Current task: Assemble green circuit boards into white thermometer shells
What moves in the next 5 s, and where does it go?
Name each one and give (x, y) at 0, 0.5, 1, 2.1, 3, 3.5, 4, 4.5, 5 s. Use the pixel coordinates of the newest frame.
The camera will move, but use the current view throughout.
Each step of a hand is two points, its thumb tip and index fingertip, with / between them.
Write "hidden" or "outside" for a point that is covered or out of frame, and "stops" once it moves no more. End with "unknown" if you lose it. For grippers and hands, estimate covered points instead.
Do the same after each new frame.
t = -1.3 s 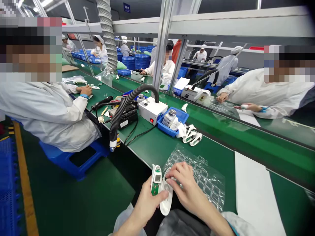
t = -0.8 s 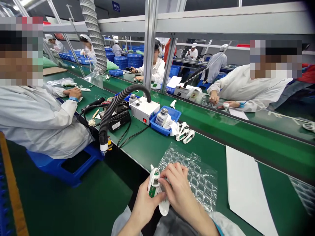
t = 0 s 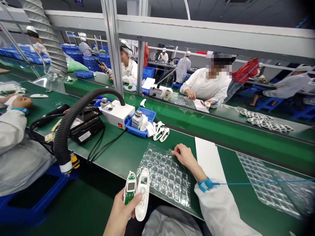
white thermometer body with green circuit board: (130, 189) (136, 186) (140, 186) (135, 191) (56, 201) (46, 209) (54, 204) (68, 202) (79, 214)
white thermometer front cover: (143, 195) (149, 192) (154, 193) (148, 196) (68, 191) (58, 198) (67, 197) (101, 200) (104, 207)
small clear display lens: (172, 152) (177, 163) (167, 175) (150, 181) (64, 185) (54, 190) (64, 191) (99, 187) (104, 191)
left hand: (144, 191)/(141, 194) (149, 189)/(146, 190) (155, 189)/(151, 189) (148, 192)/(145, 192) (44, 194)/(68, 188) (36, 200)/(61, 192) (46, 194)/(68, 191) (61, 190)/(78, 188) (73, 199)/(90, 194)
right hand: (175, 150)/(176, 153) (178, 162)/(178, 166) (169, 172)/(170, 180) (150, 183)/(156, 182) (66, 179)/(66, 189) (58, 184)/(58, 194) (69, 182)/(69, 192) (102, 189)/(96, 196) (110, 196)/(99, 204)

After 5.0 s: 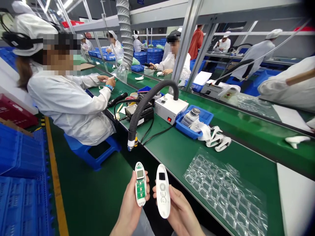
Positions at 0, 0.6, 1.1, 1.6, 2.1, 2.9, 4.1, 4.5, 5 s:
white thermometer body with green circuit board: (140, 184) (156, 182) (157, 173) (156, 169) (153, 172) (150, 187) (151, 190) (153, 188) (150, 184)
white thermometer front cover: (163, 191) (170, 186) (170, 178) (169, 174) (167, 178) (163, 197) (165, 200) (165, 198) (164, 193)
small clear display lens: (162, 176) (168, 172) (169, 165) (168, 161) (166, 164) (164, 179) (166, 184) (166, 182) (165, 178)
white cleaning cloth: (205, 131) (205, 131) (204, 130) (199, 122) (205, 131) (172, 188) (189, 233) (219, 213) (206, 132)
left hand: (137, 170)/(147, 172) (170, 185)/(165, 190) (170, 175)/(165, 184) (169, 171)/(164, 180) (167, 174)/(162, 182) (165, 192)/(161, 196) (166, 195)/(159, 202) (165, 193)/(159, 200) (165, 189)/(158, 197)
right hand: (169, 185)/(157, 185) (179, 180)/(167, 181) (211, 126)/(214, 131) (198, 106)/(195, 108) (195, 117)/(190, 116) (180, 190)/(163, 187) (174, 197)/(172, 202) (206, 178)/(200, 179) (211, 111)/(211, 114)

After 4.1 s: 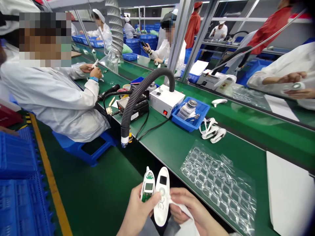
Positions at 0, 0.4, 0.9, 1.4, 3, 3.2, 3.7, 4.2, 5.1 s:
white thermometer body with green circuit board: (148, 187) (149, 185) (146, 183) (175, 177) (200, 191) (203, 194) (237, 229) outside outside
white thermometer front cover: (162, 196) (163, 194) (161, 190) (196, 190) (207, 197) (209, 199) outside outside outside
small clear display lens: (163, 180) (163, 178) (162, 175) (198, 173) hidden hidden hidden hidden hidden
white cleaning cloth: (186, 223) (215, 203) (203, 123) stops
left hand: (163, 192)/(156, 198) (162, 189)/(156, 196) (162, 187)/(155, 194) (197, 185)/(185, 172) (209, 187)/(206, 179) (211, 190)/(208, 181) (253, 228)/(244, 224) outside/(263, 235) outside
right hand: (171, 194)/(170, 198) (205, 173)/(198, 173) (210, 102)/(209, 105) (210, 191)/(188, 179) (201, 201)/(196, 189) (204, 202)/(200, 194) (256, 219)/(234, 200) outside/(289, 233) outside

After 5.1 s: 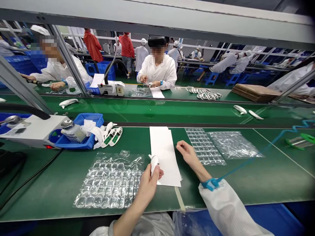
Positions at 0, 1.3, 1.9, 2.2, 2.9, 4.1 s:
white thermometer body with green circuit board: (155, 167) (143, 192) (137, 194) (138, 194) (137, 114) (91, 104)
white thermometer front cover: (157, 167) (144, 193) (140, 194) (139, 194) (137, 113) (90, 103)
small clear display lens: hidden (142, 181) (138, 186) hidden hidden hidden
left hand: (159, 165)/(161, 169) (134, 177)/(147, 195) (138, 183)/(144, 190) (133, 182)/(144, 192) (95, 169)/(100, 160) (72, 180)/(76, 175)
right hand: (176, 146)/(177, 149) (145, 177)/(146, 183) (141, 177)/(141, 174) (133, 175)/(135, 180) (141, 113)/(142, 113) (175, 166)/(177, 161)

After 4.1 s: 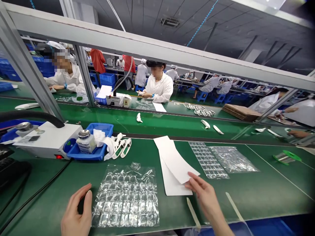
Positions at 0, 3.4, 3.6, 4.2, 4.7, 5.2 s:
white thermometer body with green circuit board: (205, 124) (155, 146) (130, 223) outside outside outside
white thermometer front cover: (218, 129) (153, 140) (141, 208) outside outside outside
right hand: (189, 179)/(188, 174) (165, 146)/(155, 141) (154, 187)/(129, 186) (125, 227)/outside (115, 231)/outside (134, 163)/(135, 167)

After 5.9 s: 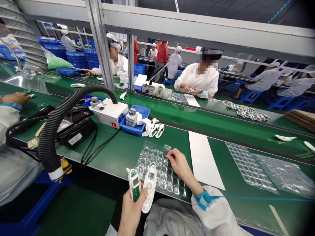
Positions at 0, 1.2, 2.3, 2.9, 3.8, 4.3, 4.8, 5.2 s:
white thermometer body with green circuit board: (135, 186) (136, 188) (39, 219) (47, 214) (81, 222) (86, 219) (103, 213) (124, 204)
white thermometer front cover: (149, 189) (149, 189) (57, 204) (61, 203) (112, 215) (114, 217) (113, 209) (128, 205)
small clear display lens: (167, 156) (151, 176) (50, 198) (54, 195) (110, 199) (112, 199) (113, 193) hidden
left hand: (147, 186)/(146, 186) (148, 187)/(147, 189) (25, 213)/(55, 202) (33, 209)/(61, 196) (75, 209)/(91, 200) (81, 207)/(94, 198) (107, 203)/(109, 194) (128, 195)/(127, 185)
right hand: (169, 154)/(168, 158) (154, 175)/(157, 177) (56, 187)/(54, 204) (57, 189)/(56, 201) (117, 201)/(105, 209) (118, 204)/(107, 211) (114, 212)/(112, 198) (126, 208)/(122, 196)

